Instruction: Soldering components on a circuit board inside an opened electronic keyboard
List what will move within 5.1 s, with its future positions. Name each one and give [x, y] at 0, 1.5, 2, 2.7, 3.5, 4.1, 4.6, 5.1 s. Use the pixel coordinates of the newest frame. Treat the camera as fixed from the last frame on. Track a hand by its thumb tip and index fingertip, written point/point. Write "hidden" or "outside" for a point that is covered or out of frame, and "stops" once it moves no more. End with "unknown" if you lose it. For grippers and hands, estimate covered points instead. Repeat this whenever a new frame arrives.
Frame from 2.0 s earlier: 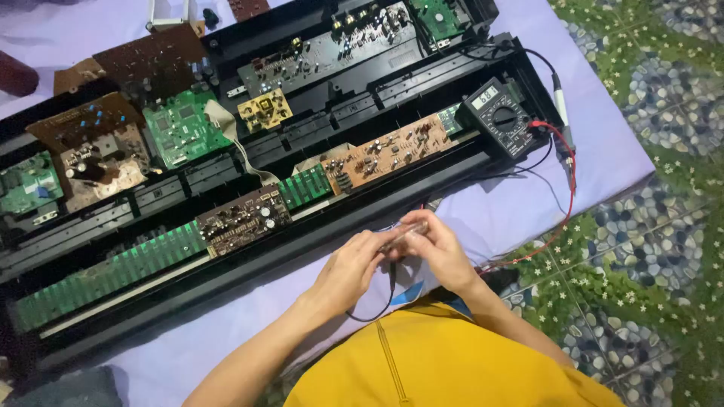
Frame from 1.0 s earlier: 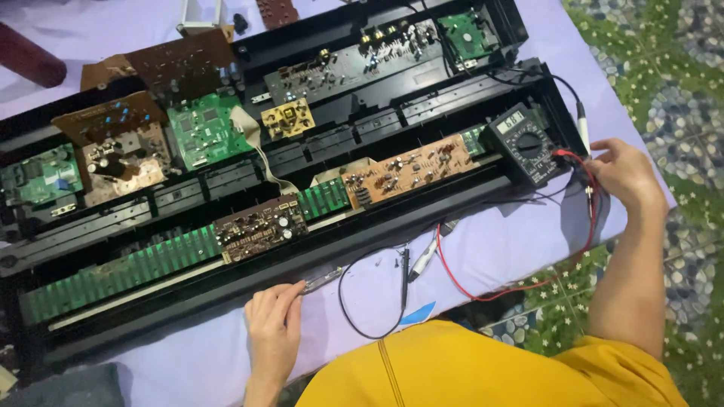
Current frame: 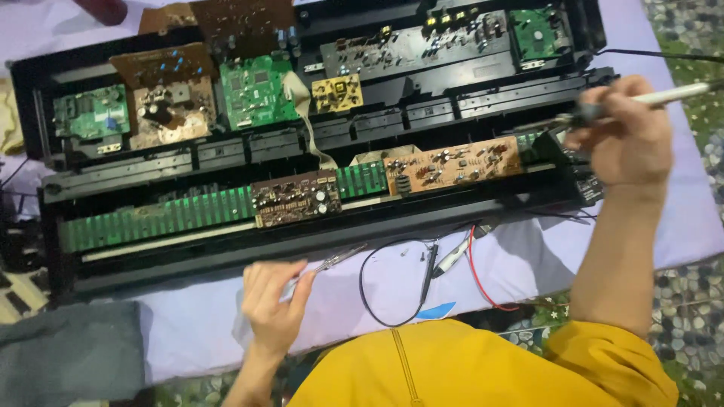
white and grey soldering iron: [617, 106] [513, 131] [505, 134] [503, 136] [519, 129] [531, 122] [524, 124] [524, 122]
left hand: [311, 272]/[304, 268] [408, 198]/[400, 155] [320, 240]/[304, 198] [320, 225]/[304, 181] [348, 210]/[323, 164] [419, 200]/[409, 158] [416, 194]/[409, 158] [413, 192]/[409, 158]
right hand: [609, 98]/[616, 102] [502, 126]/[497, 133] [502, 125]/[502, 130] [504, 128]/[504, 133] [517, 121]/[514, 126] [529, 112]/[525, 119] [520, 113]/[513, 125] [529, 112]/[519, 119]

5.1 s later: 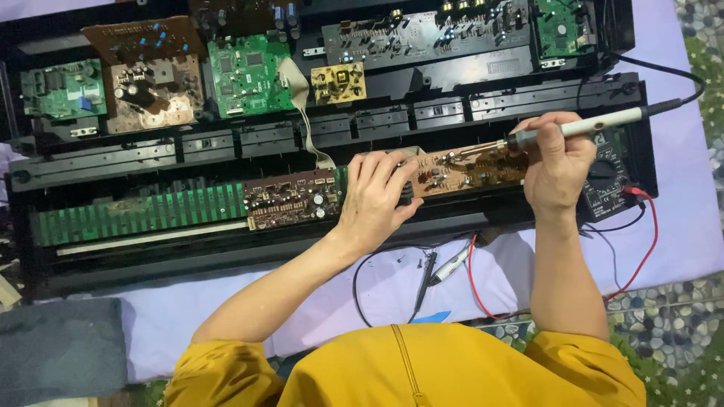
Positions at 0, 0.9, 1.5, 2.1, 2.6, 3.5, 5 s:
white and grey soldering iron: [546, 133] [538, 144] [533, 141] [532, 141] [519, 145] [512, 151] [564, 140]
right hand: [550, 120]/[537, 126] [537, 139]/[528, 139] [527, 128]/[519, 137] [507, 136]/[511, 136] [497, 144]/[498, 140] [489, 154]/[492, 145] [560, 126]/[555, 134]

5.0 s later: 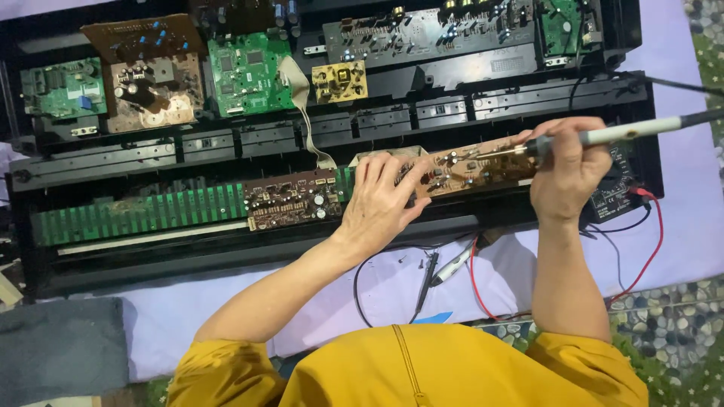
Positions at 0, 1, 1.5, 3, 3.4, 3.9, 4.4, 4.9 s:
white and grey soldering iron: [569, 140] [572, 132] [572, 134] [575, 127] [575, 127] [576, 127] [574, 130] [580, 127]
right hand: [565, 126]/[560, 134] [547, 128]/[554, 123] [547, 130]/[554, 124] [553, 118]/[555, 123] [542, 121]/[548, 126] [551, 118]/[551, 128] [534, 129]/[543, 129] [555, 116]/[556, 127]

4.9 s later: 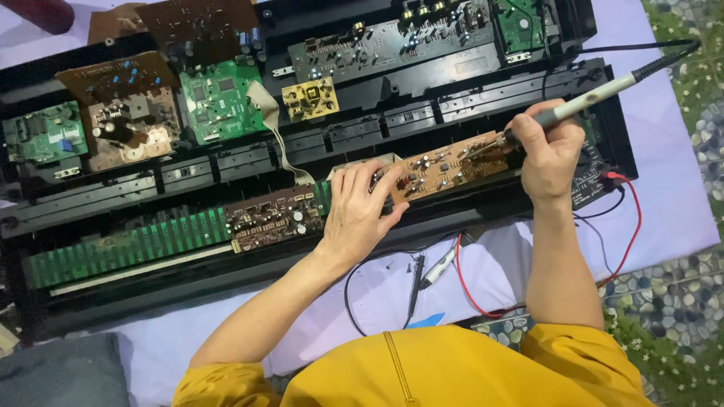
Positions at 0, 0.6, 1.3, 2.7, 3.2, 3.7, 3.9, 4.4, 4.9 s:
white and grey soldering iron: [543, 120] [546, 118] [541, 124] [542, 126] [531, 127] [531, 127] [521, 134] [512, 144] [513, 146]
right hand: [518, 112]/[521, 122] [520, 112]/[523, 122] [515, 118]/[523, 121] [518, 123]/[525, 120] [507, 120]/[512, 123] [504, 121]/[513, 124] [492, 132]/[501, 131] [483, 142]/[491, 136] [486, 145]/[493, 142]

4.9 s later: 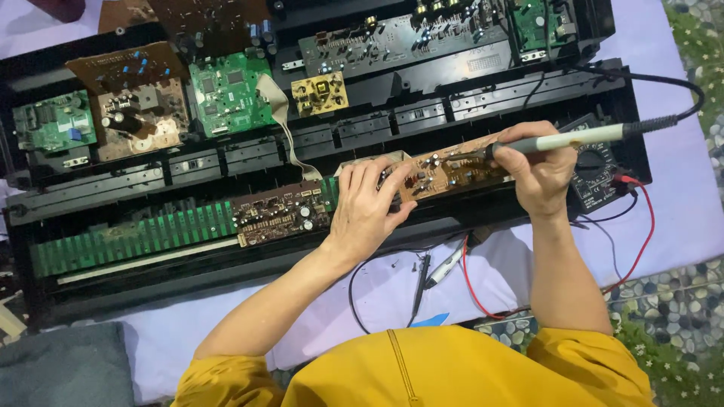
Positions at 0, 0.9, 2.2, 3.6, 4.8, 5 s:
white and grey soldering iron: [526, 146] [522, 155] [527, 148] [538, 137] [550, 129] [550, 129]
right hand: [498, 144]/[506, 141] [493, 154]/[502, 148] [498, 144]/[506, 140] [507, 135]/[513, 134] [520, 123]/[528, 125] [518, 123]/[527, 124]

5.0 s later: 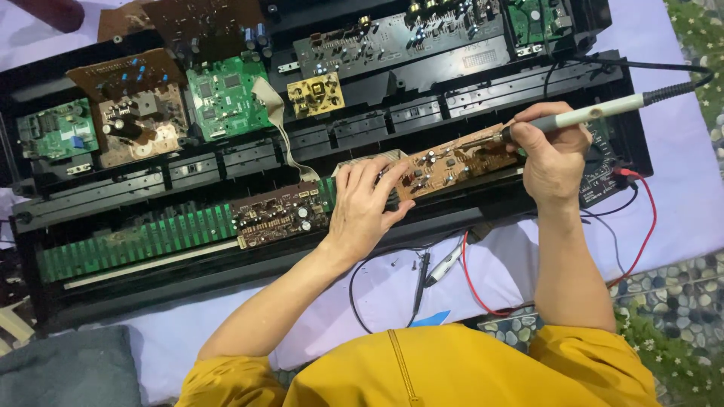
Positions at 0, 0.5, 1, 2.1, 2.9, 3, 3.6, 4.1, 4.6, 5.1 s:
white and grey soldering iron: [544, 124] [539, 125] [532, 132] [521, 167] [534, 159] [532, 159] [528, 154] [542, 148] stops
right hand: [512, 119]/[521, 120] [510, 121]/[517, 122] [503, 131]/[512, 127] [480, 171]/[480, 164] [490, 162]/[493, 155] [491, 162]/[493, 156] [491, 158]/[495, 147] [509, 149]/[508, 143] stops

